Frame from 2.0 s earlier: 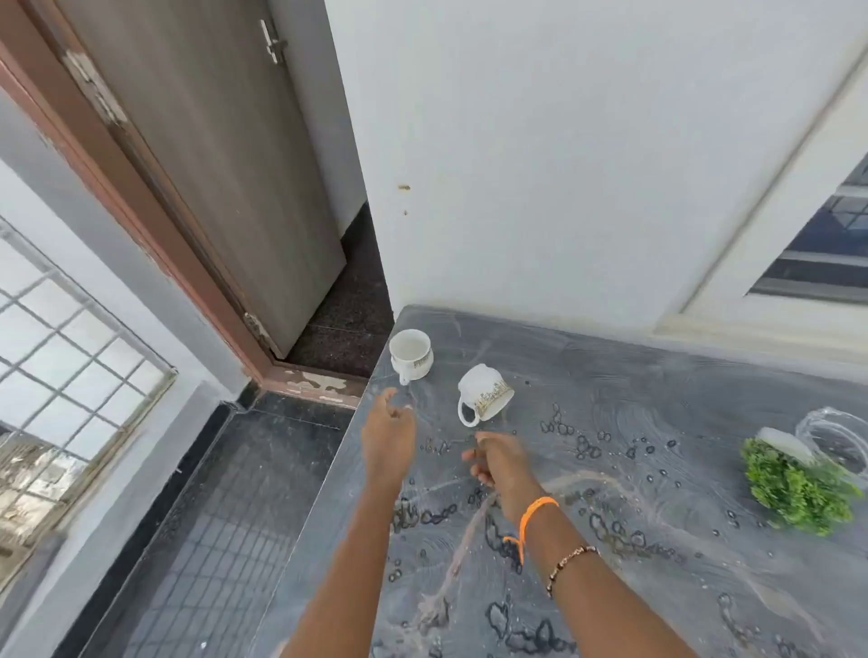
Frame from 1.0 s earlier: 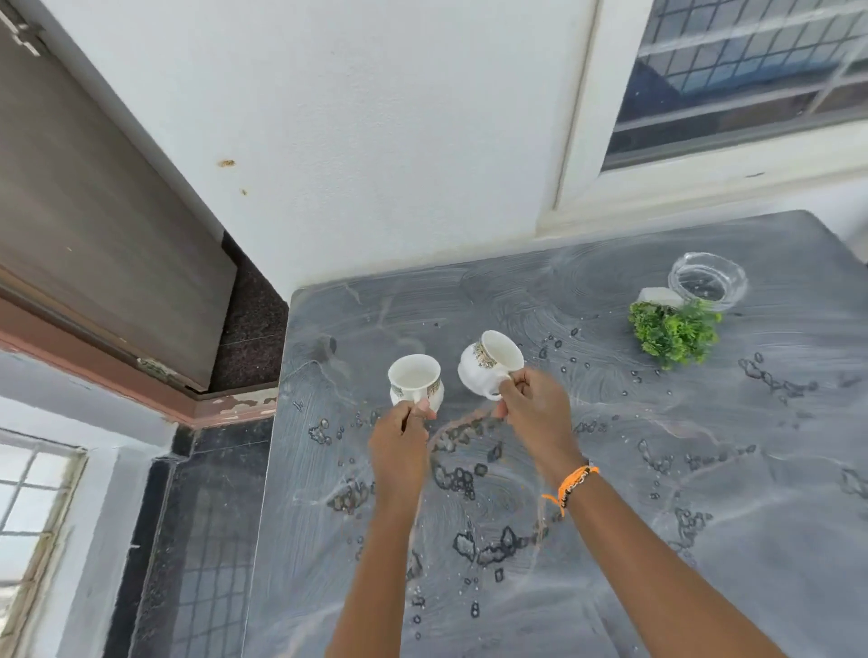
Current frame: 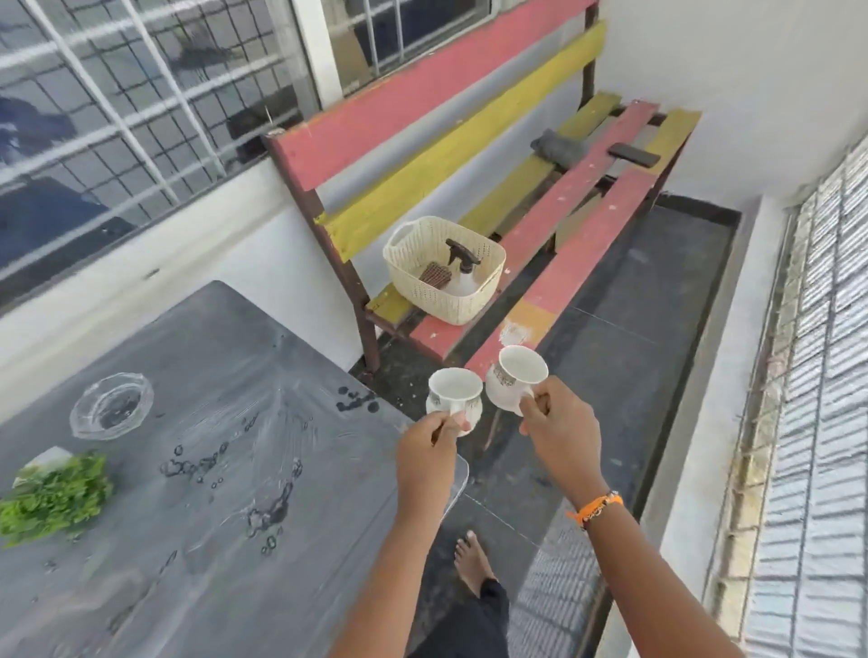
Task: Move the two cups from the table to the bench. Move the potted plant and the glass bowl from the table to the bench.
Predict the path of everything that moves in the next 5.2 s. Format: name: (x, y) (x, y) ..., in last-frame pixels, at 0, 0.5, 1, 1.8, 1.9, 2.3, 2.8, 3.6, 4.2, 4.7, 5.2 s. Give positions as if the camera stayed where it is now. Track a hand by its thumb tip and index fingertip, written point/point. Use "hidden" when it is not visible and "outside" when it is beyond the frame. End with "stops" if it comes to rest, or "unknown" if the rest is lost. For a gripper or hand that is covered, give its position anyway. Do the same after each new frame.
white patterned cup: (454, 396) (499, 332) (502, 333) (500, 346) stops
white patterned cup: (515, 377) (542, 316) (525, 312) (516, 323) stops
small green potted plant: (52, 494) (52, 494) (52, 494) (52, 494) (52, 494) (52, 494) (52, 494) (39, 481) (169, 414) (393, 313) (529, 274)
clear glass bowl: (113, 406) (113, 406) (113, 406) (113, 406) (113, 406) (113, 406) (113, 406) (117, 403) (233, 356) (445, 293) (556, 275)
left hand: (453, 415)/(466, 427) (505, 341)/(505, 359) (512, 345)/(514, 359) (517, 358)/(506, 359) (511, 355)/(504, 354) (439, 335)/(436, 319) (194, 447)/(179, 442) (54, 488)/(52, 504) (165, 416)/(139, 430) (389, 311)/(374, 310) (531, 275)/(519, 280)
right hand: (530, 397)/(532, 408) (556, 325)/(559, 331) (537, 324)/(543, 326) (536, 336)/(536, 334) (536, 331)/(534, 332) (444, 309)/(443, 311) (223, 390)/(222, 392) (138, 405)/(141, 415) (250, 350)/(265, 347) (463, 285)/(475, 291) (572, 270)/(580, 271)

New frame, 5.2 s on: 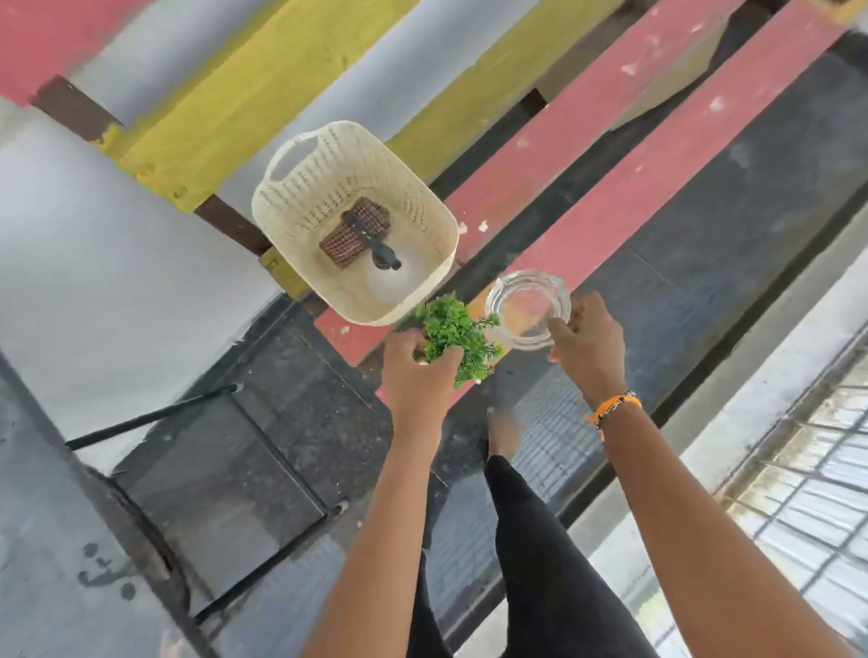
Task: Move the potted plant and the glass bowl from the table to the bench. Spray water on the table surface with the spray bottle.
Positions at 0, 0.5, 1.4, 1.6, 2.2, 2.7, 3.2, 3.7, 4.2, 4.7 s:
small green potted plant: (457, 336) (500, 293) (501, 297) (494, 305) (494, 305) (494, 305) (494, 305) hidden hidden hidden
clear glass bowl: (526, 309) (539, 281) (538, 280) (539, 277) (539, 277) (539, 277) (539, 277) hidden hidden hidden
white spray bottle with black nozzle: (389, 267) (389, 267) (389, 267) (389, 267) (384, 267) (359, 252) (162, 586) outside outside outside
left hand: (456, 350)/(438, 344) (501, 301)/(487, 294) (510, 313)/(477, 292) (485, 311)/(465, 293) (371, 324)/(369, 306) (331, 350)/(323, 334) outside outside outside outside
right hand: (551, 317)/(567, 319) (566, 292)/(570, 285) (562, 296)/(561, 286) (527, 274)/(520, 271) (393, 278)/(374, 249) (350, 245)/(349, 236) (8, 611)/(69, 561) outside outside outside

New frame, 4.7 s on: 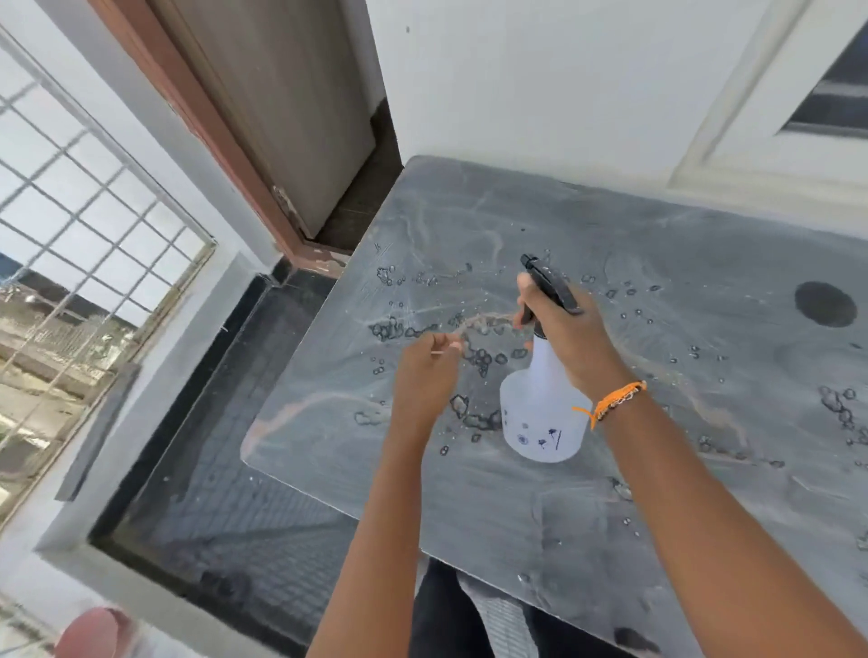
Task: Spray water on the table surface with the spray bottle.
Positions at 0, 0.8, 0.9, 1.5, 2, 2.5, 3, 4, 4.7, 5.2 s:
white spray bottle with black nozzle: (545, 383) (539, 355) (567, 361) (710, 404) outside (780, 462) (497, 498) (618, 581) outside outside
left hand: (458, 339)/(464, 339) (472, 346)/(473, 303) (488, 353)/(488, 306) (619, 392)/(638, 338) (734, 463)/(749, 381) (683, 454)/(668, 371) (448, 497)/(384, 422) (514, 549)/(501, 444) outside/(753, 546) outside/(760, 553)
right hand: (520, 274)/(520, 307) (572, 254)/(551, 283) (602, 258)/(582, 288) (777, 298)/(753, 325) outside (823, 340)/(795, 362) (467, 370)/(466, 407) (654, 451)/(647, 478) outside outside

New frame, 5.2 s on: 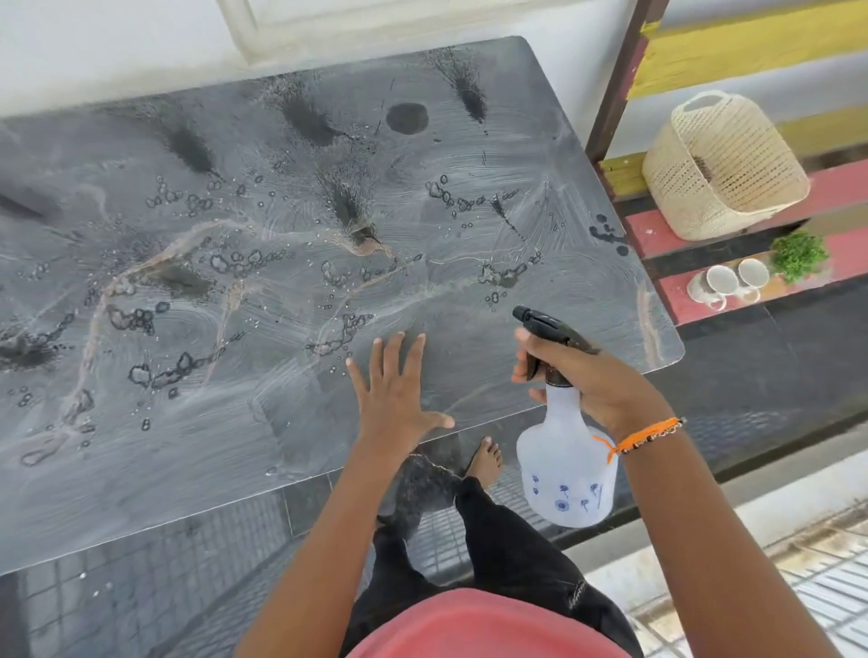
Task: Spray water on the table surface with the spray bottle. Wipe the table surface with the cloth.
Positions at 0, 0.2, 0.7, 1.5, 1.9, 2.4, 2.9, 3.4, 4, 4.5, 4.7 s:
white spray bottle with black nozzle: (564, 438) (538, 473) (370, 511) (179, 558) (360, 466) (667, 289) (818, 134) (794, 135) (733, 178) stops
red checkered cloth: (703, 168) (703, 168) (703, 168) (703, 168) (703, 168) (703, 168) (703, 168) (703, 168) (703, 168) (677, 176) (683, 178)
left hand: (454, 415)/(419, 328) (429, 441)/(382, 352) (308, 475)/(227, 404) (150, 518)/(17, 529) (278, 433)/(203, 398) (601, 278)/(594, 244) (757, 150)/(754, 132) (772, 134)/(763, 132) (742, 151)/(733, 150) (718, 151)/(717, 147) (716, 150)/(715, 147)
right hand: (515, 331)/(523, 359) (477, 363)/(498, 395) (268, 443)/(318, 447) (37, 514)/(84, 519) (280, 373)/(309, 374) (665, 186)/(668, 230) outside/(839, 117) (799, 110)/(796, 134) (749, 194)/(729, 177) (696, 176)/(673, 163) (697, 175)/(692, 172)

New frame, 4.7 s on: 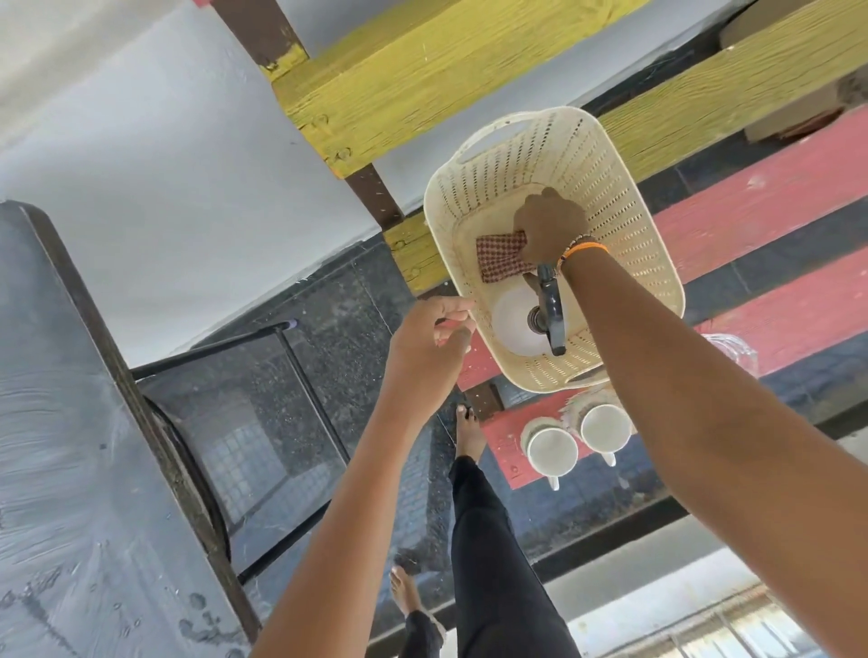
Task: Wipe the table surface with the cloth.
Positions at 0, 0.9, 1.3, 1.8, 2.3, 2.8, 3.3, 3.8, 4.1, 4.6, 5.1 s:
red checkered cloth: (507, 252) (171, 498) outside outside outside outside outside outside outside outside outside
left hand: (465, 318)/(474, 297) (125, 534)/(166, 488) outside outside outside outside outside outside outside outside outside
right hand: (527, 246)/(527, 231) (163, 493)/(200, 488) outside outside outside outside outside outside outside outside outside

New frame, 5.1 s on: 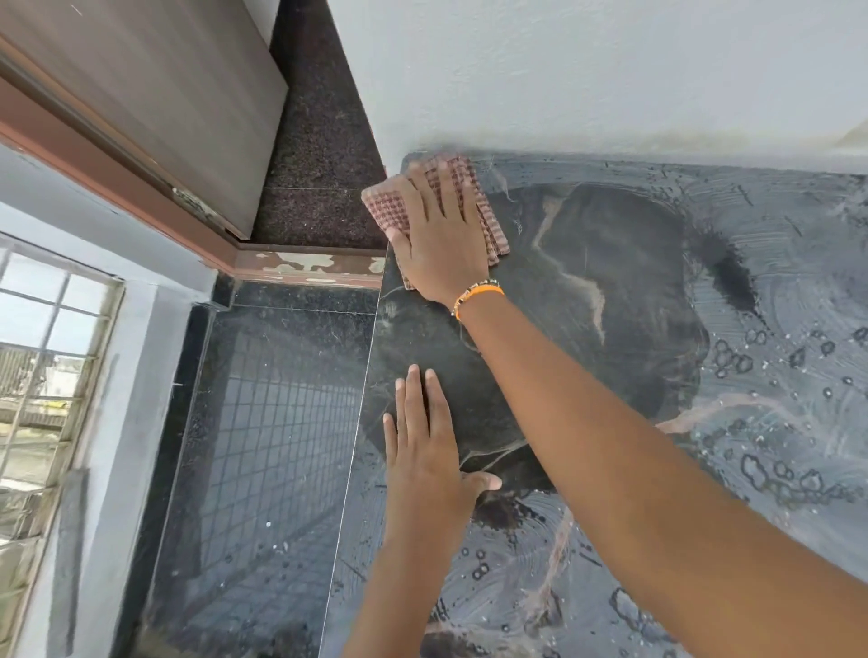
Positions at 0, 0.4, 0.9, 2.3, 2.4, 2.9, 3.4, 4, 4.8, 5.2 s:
red checkered cloth: (434, 217) (564, 205) (757, 288) (571, 364) (486, 358) (673, 438) (730, 528) outside outside outside
left hand: (499, 462)/(421, 360) (563, 469)/(510, 365) (567, 477)/(507, 375) (529, 542)/(434, 435) (490, 541)/(393, 449) (607, 623)/(518, 470) (601, 585)/(534, 460) (854, 628)/(783, 483) outside/(786, 418) (850, 522)/(773, 406)
right hand: (399, 231)/(405, 184) (528, 208)/(542, 168) (695, 279)/(753, 243) (521, 383)/(538, 325) (438, 391)/(442, 333) (626, 464)/(616, 405) (660, 522)/(680, 461) outside outside outside

